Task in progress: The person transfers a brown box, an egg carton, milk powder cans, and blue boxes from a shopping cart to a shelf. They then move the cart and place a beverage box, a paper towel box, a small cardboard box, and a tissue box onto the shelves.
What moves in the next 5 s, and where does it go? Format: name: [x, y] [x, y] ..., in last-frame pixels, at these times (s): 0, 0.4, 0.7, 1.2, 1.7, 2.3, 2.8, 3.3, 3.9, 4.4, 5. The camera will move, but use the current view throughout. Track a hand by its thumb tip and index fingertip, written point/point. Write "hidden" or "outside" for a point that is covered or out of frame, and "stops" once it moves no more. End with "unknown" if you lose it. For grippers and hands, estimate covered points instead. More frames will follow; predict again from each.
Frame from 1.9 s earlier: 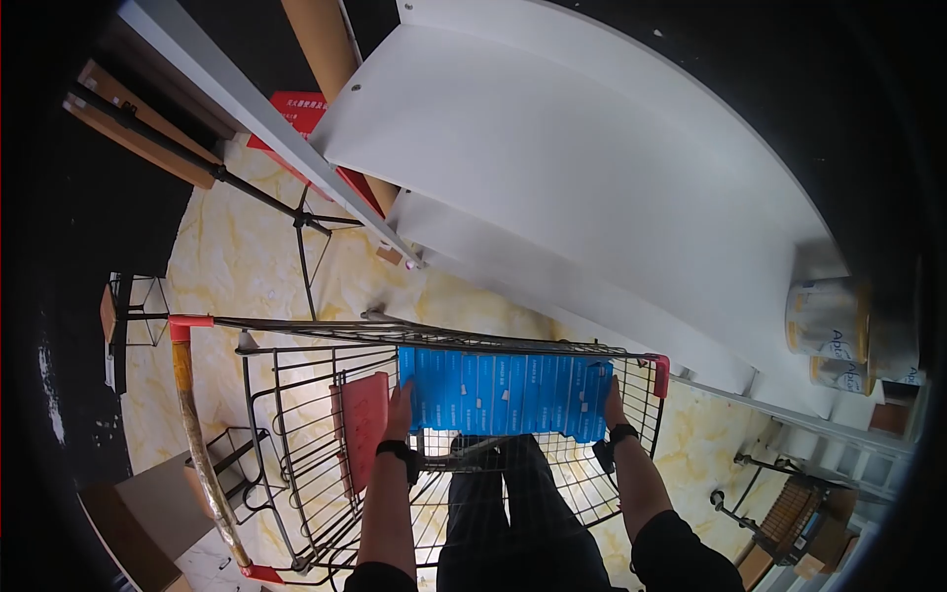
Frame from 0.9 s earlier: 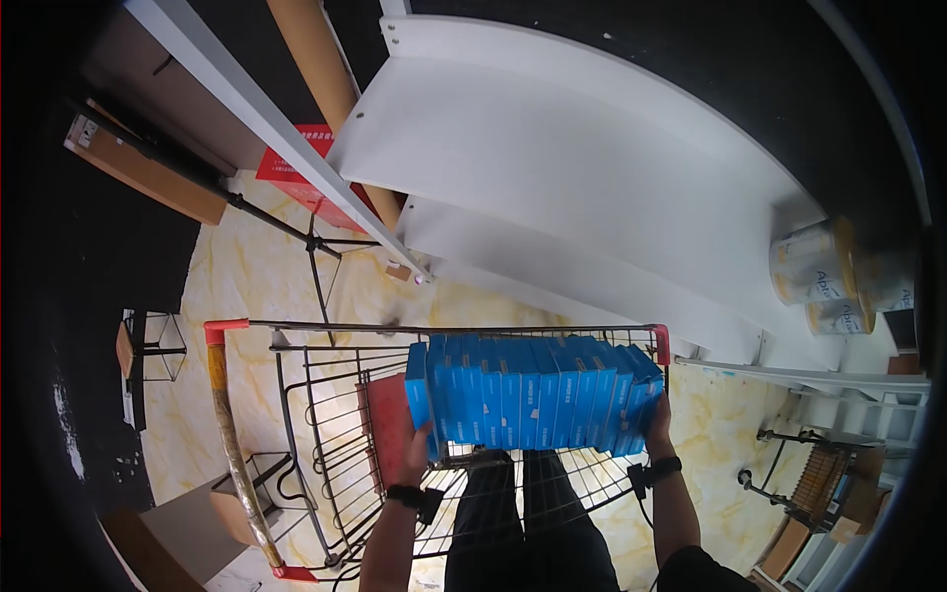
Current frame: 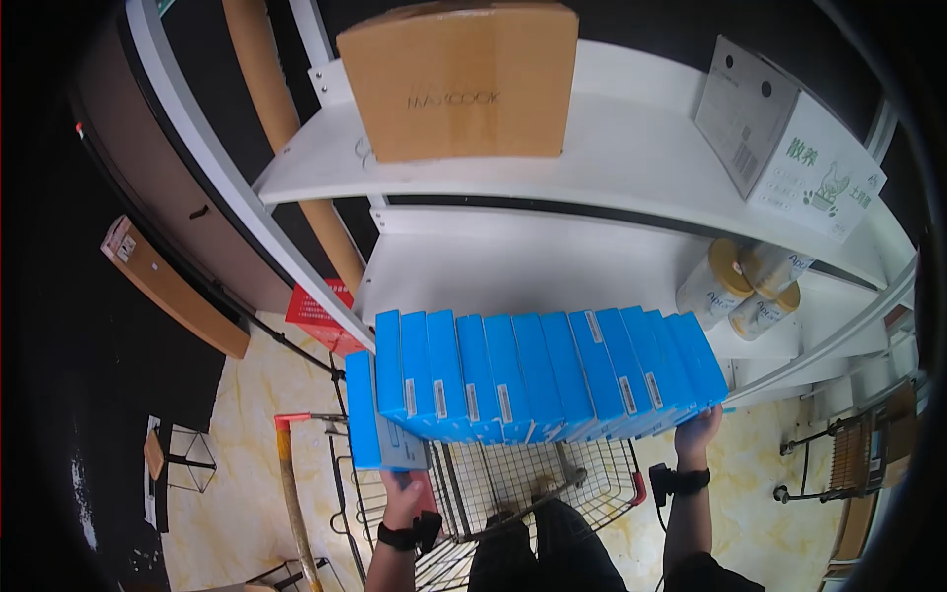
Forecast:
row of blue boxes: [536, 377] [553, 286] [552, 288] [552, 286] [554, 271] [555, 270] [556, 271] [559, 263] stops
shopping cart with red corners: [473, 496] [473, 496] [473, 496] [473, 496] [473, 496] [473, 496] [473, 496] [473, 496] [473, 496] [467, 509] [496, 547]
left hand: [418, 485]/[388, 442] [453, 345]/[425, 318] [455, 310]/[433, 289] [463, 281]/[442, 259] [457, 283]/[432, 258] [434, 283]/[414, 259] [433, 295]/[400, 272] [428, 347]/[393, 325] [467, 558]/[457, 541] [480, 585]/[475, 577] outside/[472, 590]
right hand: [716, 399]/[700, 378] [695, 312]/[678, 298] [685, 301]/[672, 288] [671, 311]/[658, 302] [643, 320]/[661, 298] [636, 324]/[683, 296] [635, 333]/[670, 300] [639, 356]/[671, 322] [618, 501]/[633, 477] [607, 539]/[609, 522] [614, 566]/[617, 545]

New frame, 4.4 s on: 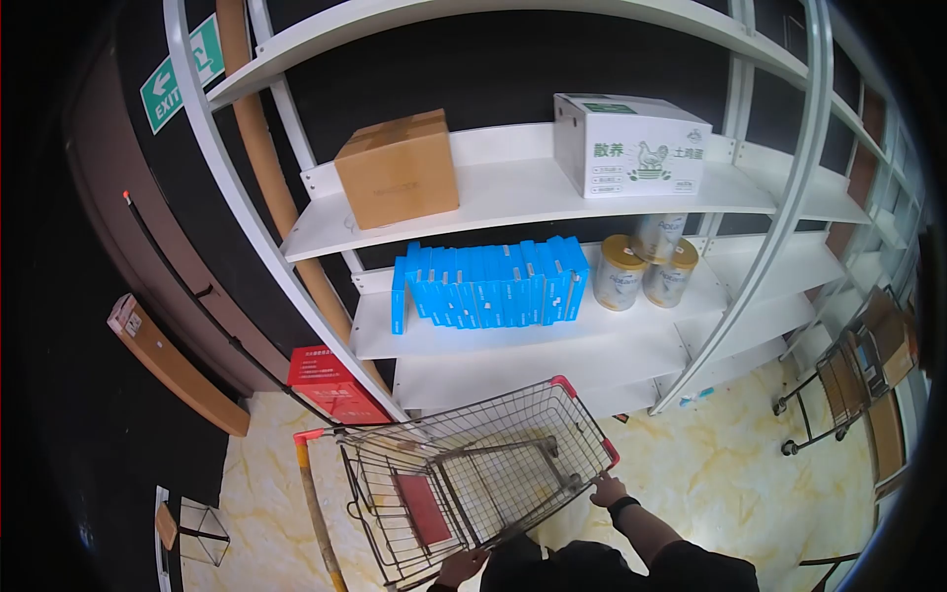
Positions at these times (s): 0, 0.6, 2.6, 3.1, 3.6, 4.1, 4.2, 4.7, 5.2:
shopping cart with red corners: [459, 480] [477, 497] [760, 478] hidden hidden hidden hidden hidden hidden
left hand: [488, 556]/[483, 555] [498, 572]/[485, 570] unknown
right hand: [593, 497]/[592, 483] [610, 521]/[606, 503] unknown

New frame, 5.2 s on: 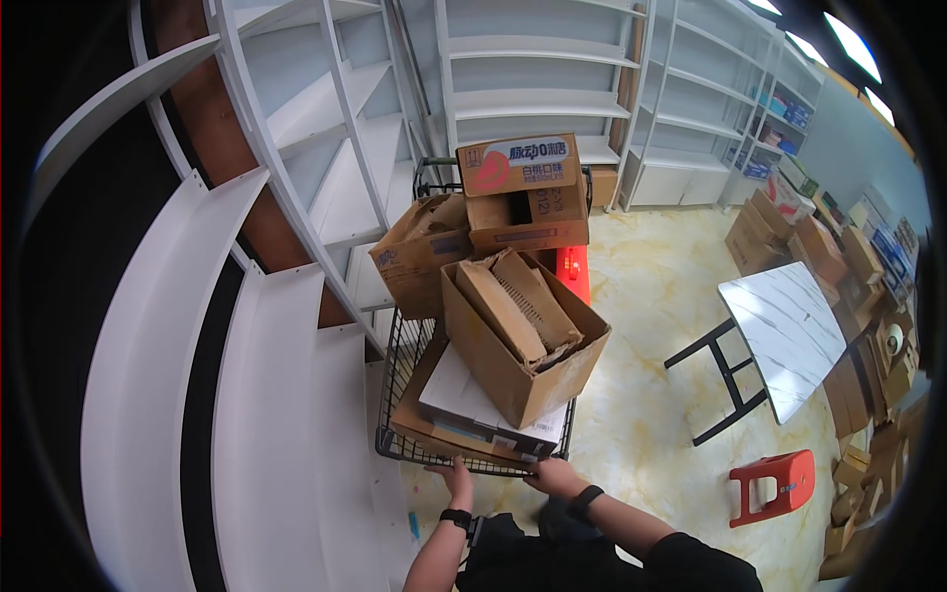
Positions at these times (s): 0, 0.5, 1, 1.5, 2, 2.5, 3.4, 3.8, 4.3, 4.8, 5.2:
black wire shopping cart: [485, 370] [479, 369] [480, 367] [484, 367] [495, 365] [507, 369] [528, 379] [548, 382] [557, 381] [556, 378] [563, 373]
left hand: [459, 456]/[425, 466] [448, 473]/[404, 470] [445, 476]/[409, 464] [445, 467]/[406, 456] [432, 456]/[393, 442] [411, 442]/[377, 426] [421, 478]/[414, 476] [416, 469]/[412, 471] [420, 468]/[416, 462] [419, 453]/[415, 450] [421, 476]/[413, 469]
right hand: [528, 482]/[534, 476] [597, 383]/[598, 389] [578, 367]/[581, 363] [596, 348]/[591, 355] [597, 345]/[593, 352] [598, 366]/[590, 374] [600, 416]/[591, 423] [602, 435]/[593, 440] [608, 433]/[600, 443] [602, 424]/[595, 432] [603, 422]/[597, 430]

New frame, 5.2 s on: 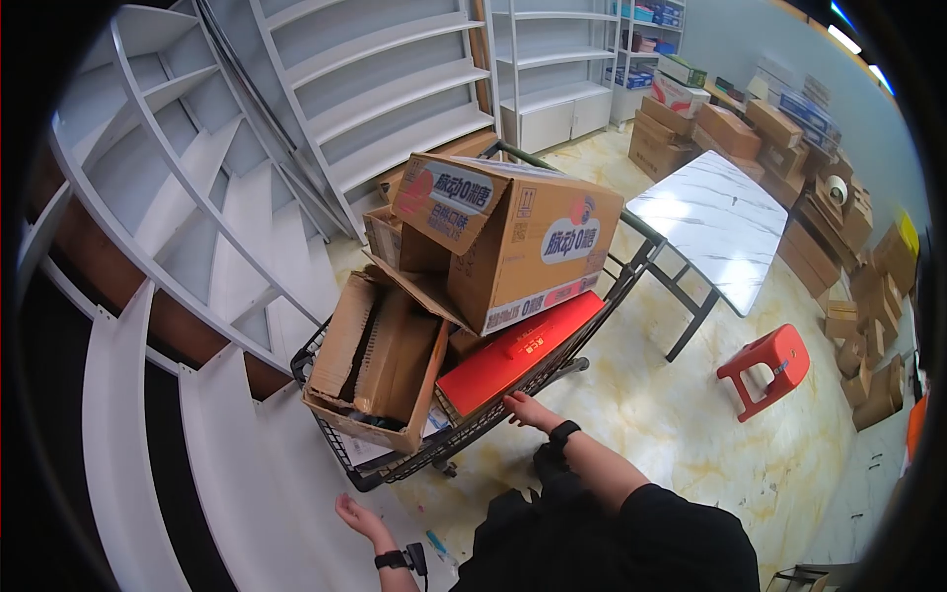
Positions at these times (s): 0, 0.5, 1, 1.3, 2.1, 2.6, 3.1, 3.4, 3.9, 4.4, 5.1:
black wire shopping cart: [462, 355] [453, 328] stops
Mizone beverage carton: [506, 241] [505, 247] [505, 238] [503, 234] [235, 342] [147, 582] [140, 583] [134, 581] hidden [92, 456] [92, 384]
left hand: [353, 497]/[347, 492] [490, 388]/[468, 368] [514, 306]/[457, 283] [525, 307]/[476, 280] outside unknown
right hand: [504, 394]/[505, 403] [601, 272]/[599, 271] [610, 250]/[597, 253] [610, 246]/[598, 251] [505, 255]/[460, 249] [135, 518]/[127, 486] [114, 530]/[104, 503] unknown

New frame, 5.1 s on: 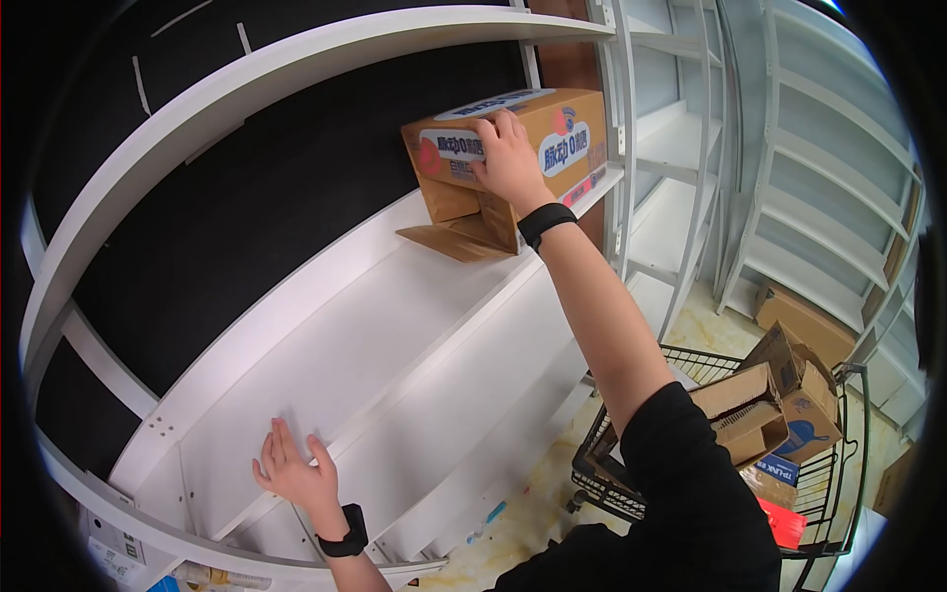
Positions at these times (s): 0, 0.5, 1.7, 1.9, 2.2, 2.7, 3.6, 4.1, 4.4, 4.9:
paper towel carton with blue pan logo: [799, 397] [799, 397] [799, 397] [797, 400] [789, 397] [792, 394] [863, 343] [756, 358] [510, 351] [283, 372]
small plain open cardboard box: [738, 416] [738, 416] [738, 416] [738, 416] [738, 421] [737, 423] [729, 428] [714, 437] [704, 443] [704, 443]
left hand: [307, 440]/[276, 421] [307, 441]/[285, 425] [600, 468]/[589, 439] [694, 478]/[682, 442] [713, 473]/[692, 444] [707, 475]/[679, 447] [697, 476]/[672, 445] [649, 548]/[620, 486] [524, 569]/[445, 525] [263, 511]/[234, 495]
right hand: [479, 157]/[476, 125] [476, 162]/[485, 110] [798, 461]/[817, 424] [816, 438]/[830, 410] [816, 430]/[823, 416] [822, 420]/[826, 413] unknown

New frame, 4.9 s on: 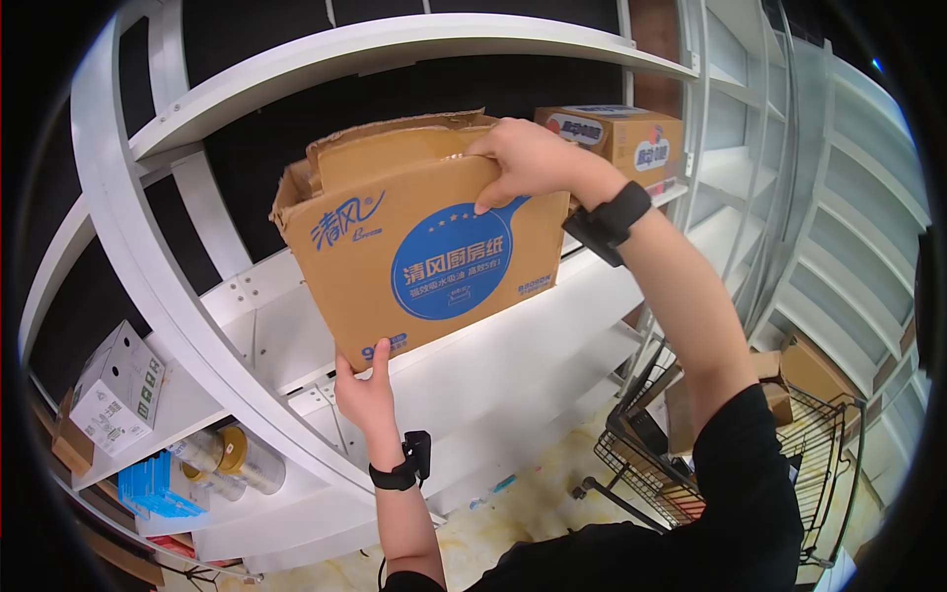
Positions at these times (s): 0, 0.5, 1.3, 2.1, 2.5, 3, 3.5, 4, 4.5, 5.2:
paper towel carton with blue pan logo: [429, 244] [419, 231] [411, 229] [411, 227] [408, 226] [409, 219] [406, 225] [417, 225] [411, 225] [429, 223]
small plain open cardboard box: [762, 392] [762, 392] [762, 392] [762, 392] [762, 392] [762, 392] [726, 381] [729, 396] [710, 348] [560, 416]
left hand: [385, 342]/[346, 333] [395, 328]/[345, 320] [390, 326]/[356, 330] [390, 328]/[355, 329] [386, 327]/[354, 332] [383, 326]/[351, 334] [381, 325]/[347, 330] [381, 325]/[345, 328] [389, 327]/[350, 325] [515, 446]/[549, 448]
right hand: [483, 205]/[478, 174] [512, 238]/[549, 199] [503, 266]/[518, 251] [503, 272]/[519, 247] [505, 274]/[523, 244] [506, 278]/[526, 242] [730, 417]/[722, 403] [751, 434]/[757, 426] [753, 397]/[755, 389] [677, 427]/[669, 419]

